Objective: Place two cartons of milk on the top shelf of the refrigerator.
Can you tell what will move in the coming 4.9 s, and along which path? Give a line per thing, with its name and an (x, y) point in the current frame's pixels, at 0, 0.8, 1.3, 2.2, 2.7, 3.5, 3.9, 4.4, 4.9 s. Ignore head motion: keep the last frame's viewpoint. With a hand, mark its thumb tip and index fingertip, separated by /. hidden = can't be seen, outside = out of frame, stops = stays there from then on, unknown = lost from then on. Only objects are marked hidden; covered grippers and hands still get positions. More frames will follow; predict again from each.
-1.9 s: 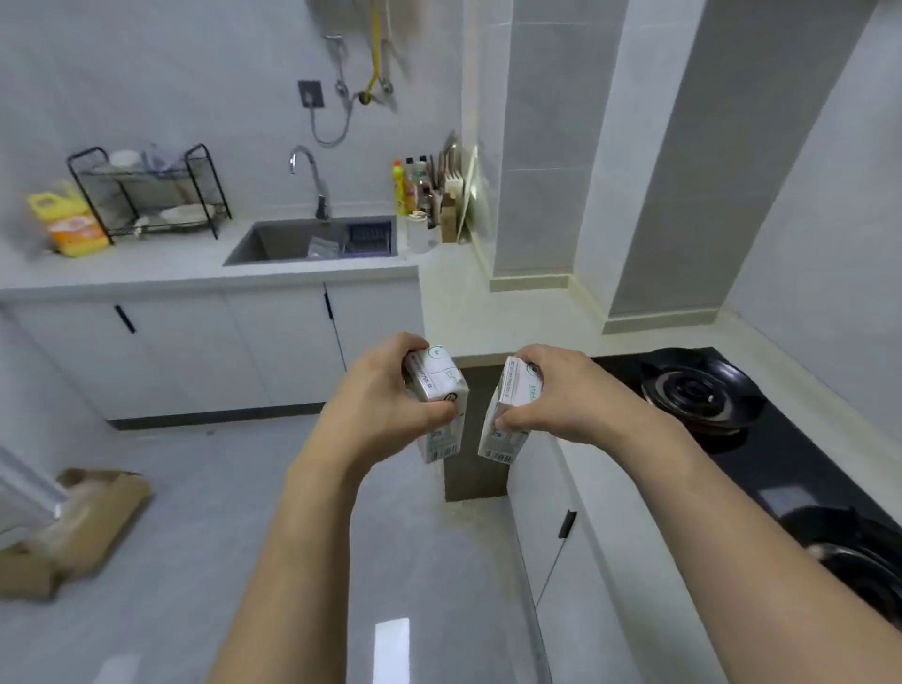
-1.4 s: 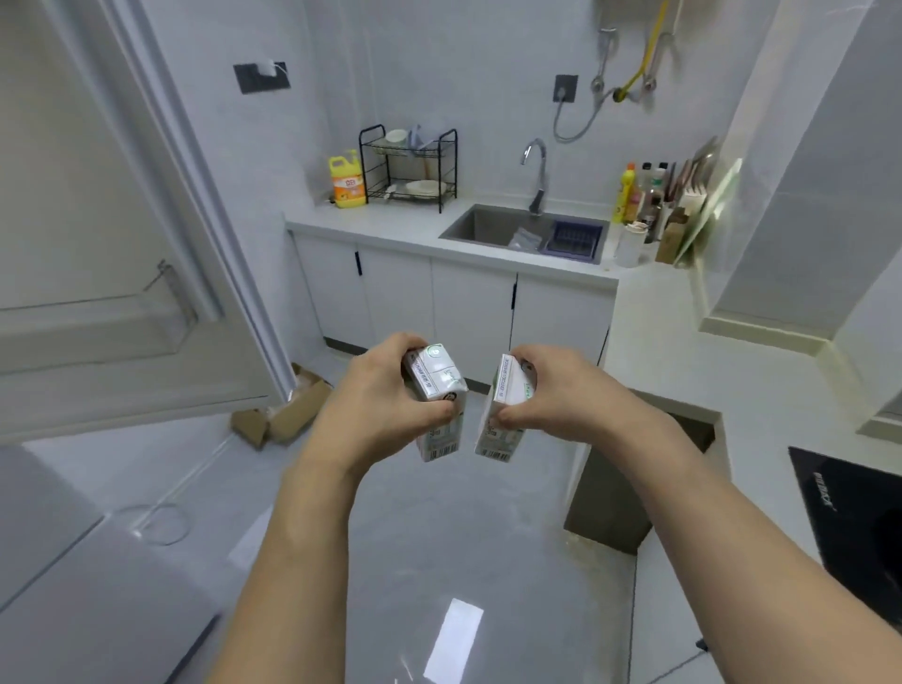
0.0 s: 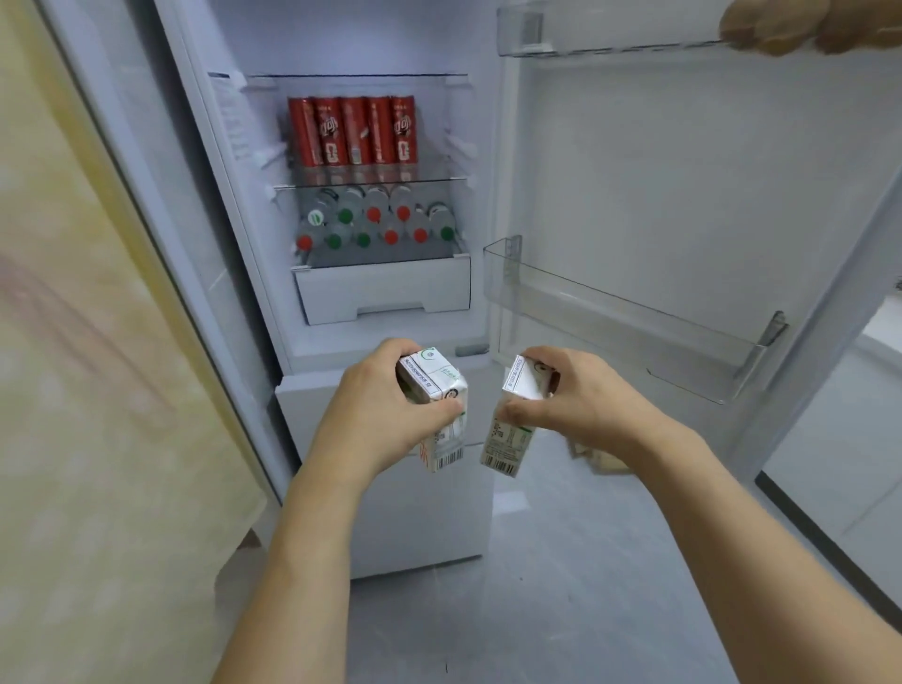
white and green milk carton: (437, 406) (358, 176) (304, 77) (300, 7) (318, 39) (332, 55) (337, 53) (333, 50) (324, 51)
white and green milk carton: (516, 413) (420, 209) (368, 106) (353, 16) (363, 42) (370, 53) stops
left hand: (459, 404)/(433, 359) (370, 148)/(325, 129) (312, 46)/(274, 18) outside (325, 15)/(306, 24) (334, 22)/(315, 22) (343, 26)/(315, 22) (344, 34)/(308, 22) (320, 26)/(304, 27)
right hand: (500, 406)/(525, 394) (402, 188)/(419, 191) (354, 77)/(372, 82) outside (352, 17)/(368, 28) (358, 30)/(386, 26) (355, 28)/(386, 26) (350, 30)/(383, 33) (364, 32)/(381, 38)

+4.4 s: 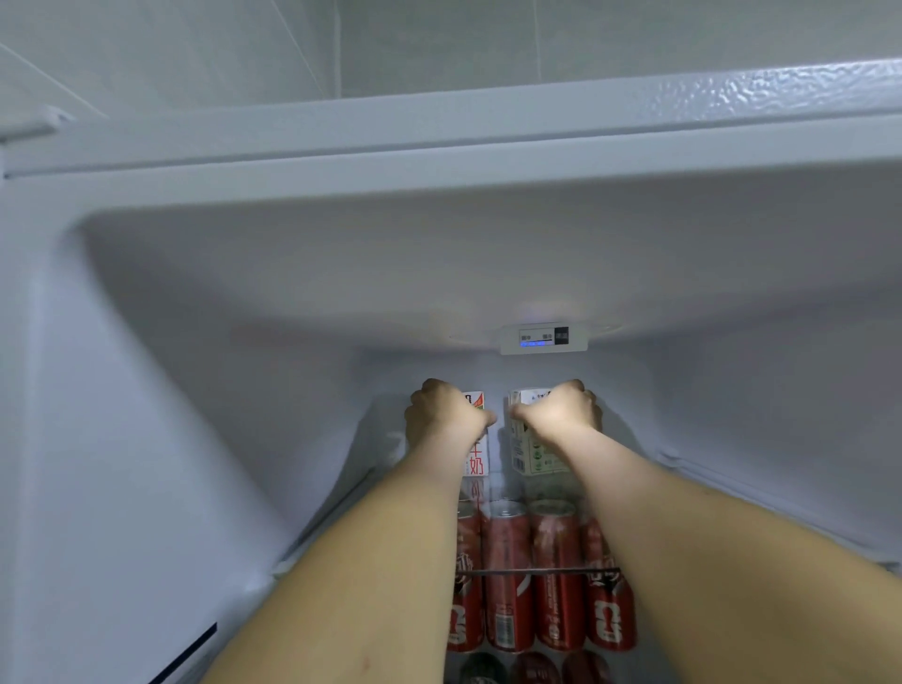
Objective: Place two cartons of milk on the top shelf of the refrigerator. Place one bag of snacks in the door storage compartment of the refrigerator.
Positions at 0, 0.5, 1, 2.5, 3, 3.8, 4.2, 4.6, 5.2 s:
white and green milk carton: (475, 439) (468, 467) (468, 467) (468, 467) (468, 467) hidden hidden hidden hidden
white and green milk carton: (533, 434) (548, 469) (548, 469) (548, 469) (548, 469) hidden hidden hidden hidden
left hand: (495, 413)/(438, 397) (464, 421)/(433, 419) (478, 539)/(429, 486) outside unknown
right hand: (505, 405)/(554, 402) (547, 429)/(574, 430) (616, 575)/(638, 478) outside unknown

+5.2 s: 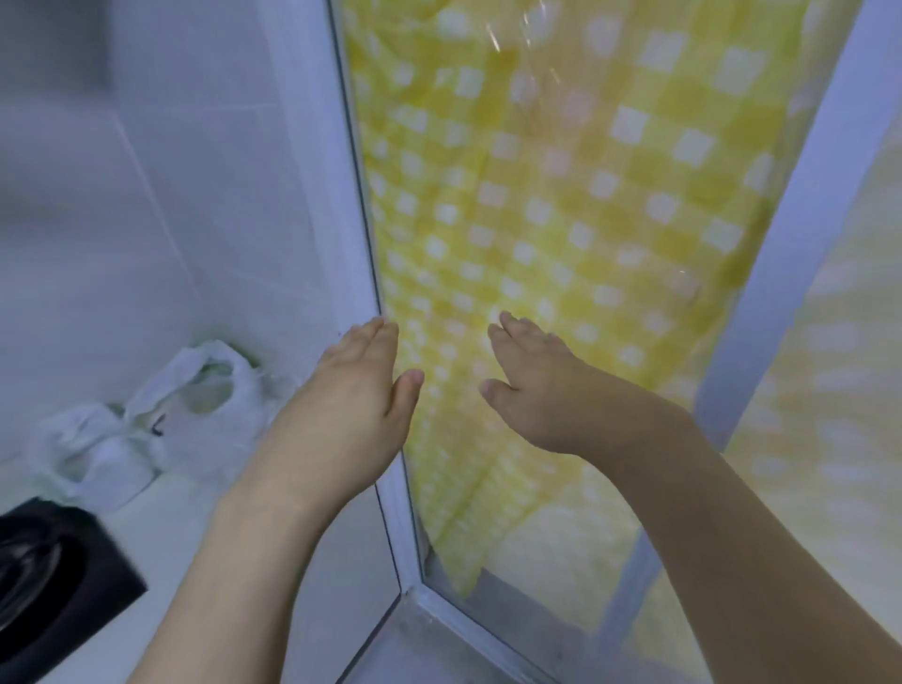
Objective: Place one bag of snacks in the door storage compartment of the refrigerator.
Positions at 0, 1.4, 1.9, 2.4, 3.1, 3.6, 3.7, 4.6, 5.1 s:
cream and brown snack bag: hidden (175, 421) (175, 421) (175, 421) (175, 421) (177, 419) (176, 420) (131, 390) (134, 336)
gold foil chocolate pack: hidden (197, 400) (197, 400) (197, 400) (197, 400) (190, 400) (189, 402) (180, 410) (200, 357)
left hand: (414, 363)/(390, 308) (92, 329)/(67, 314) (106, 328)/(84, 315) (138, 364)/(135, 365) (152, 396)/(155, 387) (153, 405)/(158, 399) (150, 403)/(157, 402) (109, 384)/(111, 386) (117, 325)/(120, 329)
right hand: (481, 370)/(489, 315) (167, 331)/(167, 309) (171, 322)/(173, 313) (189, 360)/(192, 364) (197, 398)/(197, 400) (194, 410)/(197, 402) (192, 412)/(197, 403) (183, 419)/(191, 410) (197, 371)/(212, 363)

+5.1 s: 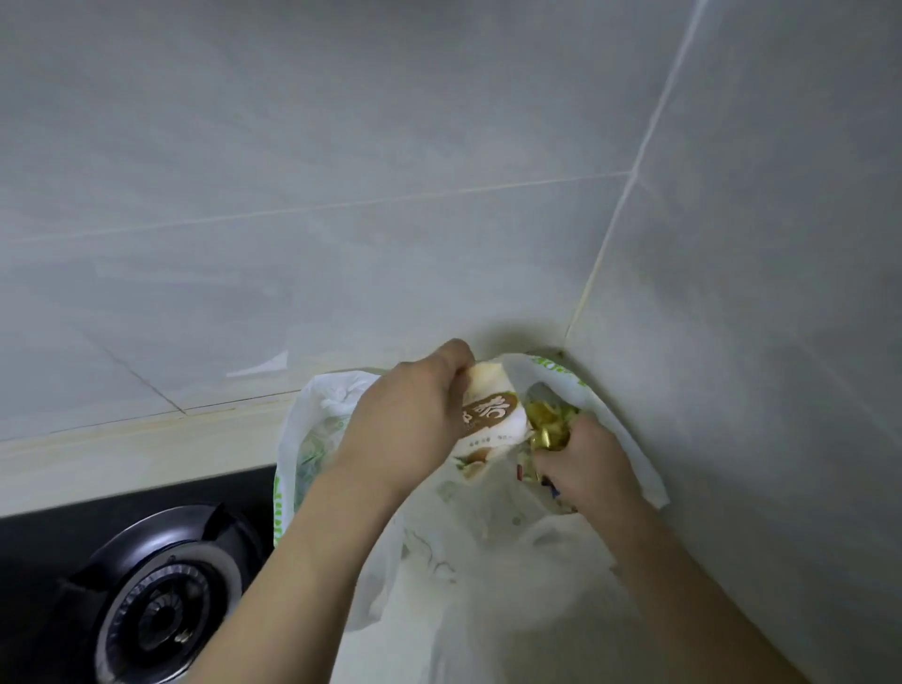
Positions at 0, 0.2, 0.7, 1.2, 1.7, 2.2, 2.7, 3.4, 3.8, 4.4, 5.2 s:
cream and brown snack bag: (483, 415) (506, 407) (187, 655) outside hidden hidden hidden hidden hidden hidden hidden
gold foil chocolate pack: (550, 423) (587, 403) (414, 454) (79, 665) outside hidden hidden hidden hidden hidden hidden
left hand: (464, 365)/(465, 378) (471, 330)/(470, 338) (59, 513)/(84, 512) outside unknown
right hand: (534, 452)/(561, 441) (574, 430)/(607, 417) (384, 487)/(427, 443) outside/(98, 600) unknown

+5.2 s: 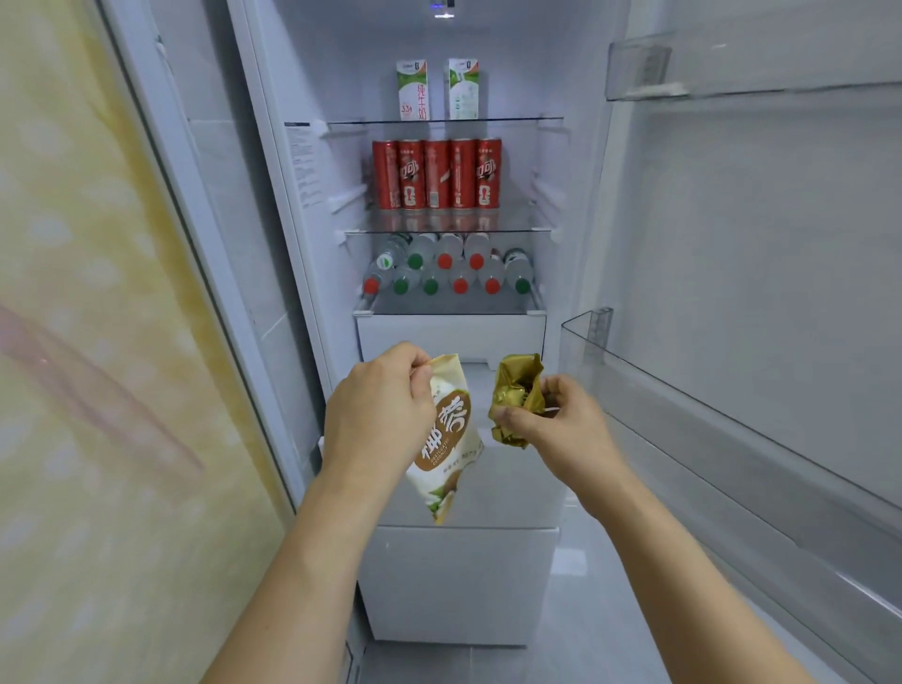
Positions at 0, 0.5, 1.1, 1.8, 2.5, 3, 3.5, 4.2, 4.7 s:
cream and brown snack bag: (445, 433) (494, 309) (601, 264) (603, 317) (605, 328) (606, 324) (604, 324) (604, 324) hidden
gold foil chocolate pack: (516, 399) (588, 300) (659, 276) (640, 325) (639, 355) (649, 363) (642, 356) (642, 356) hidden
left hand: (421, 360)/(429, 367) (463, 244)/(471, 249) (575, 202)/(584, 210) (591, 256)/(595, 265) (591, 278)/(589, 292) (595, 276)/(591, 285) (567, 267)/(562, 279) (368, 301)/(360, 298) (252, 324)/(238, 317)
right hand: (495, 409)/(520, 392) (568, 309)/(594, 295) (638, 283)/(664, 274) (628, 337)/(647, 333) (632, 371)/(645, 374) (629, 370)/(647, 381) (626, 316)/(648, 332) (428, 307)/(439, 277) (316, 334)/(326, 303)

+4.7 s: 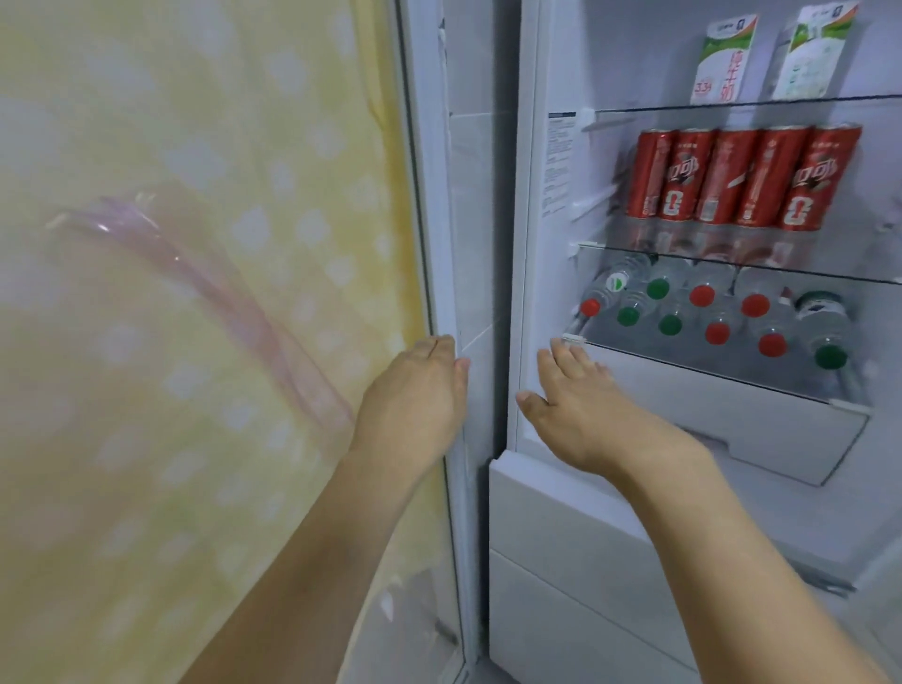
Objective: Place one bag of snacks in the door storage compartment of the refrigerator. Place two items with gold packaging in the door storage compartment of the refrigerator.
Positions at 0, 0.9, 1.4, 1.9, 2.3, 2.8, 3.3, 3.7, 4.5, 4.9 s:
left hand: (458, 356)/(446, 338) (159, 516)/(135, 481) unknown
right hand: (523, 384)/(543, 341) (259, 490)/(279, 413) outside unknown

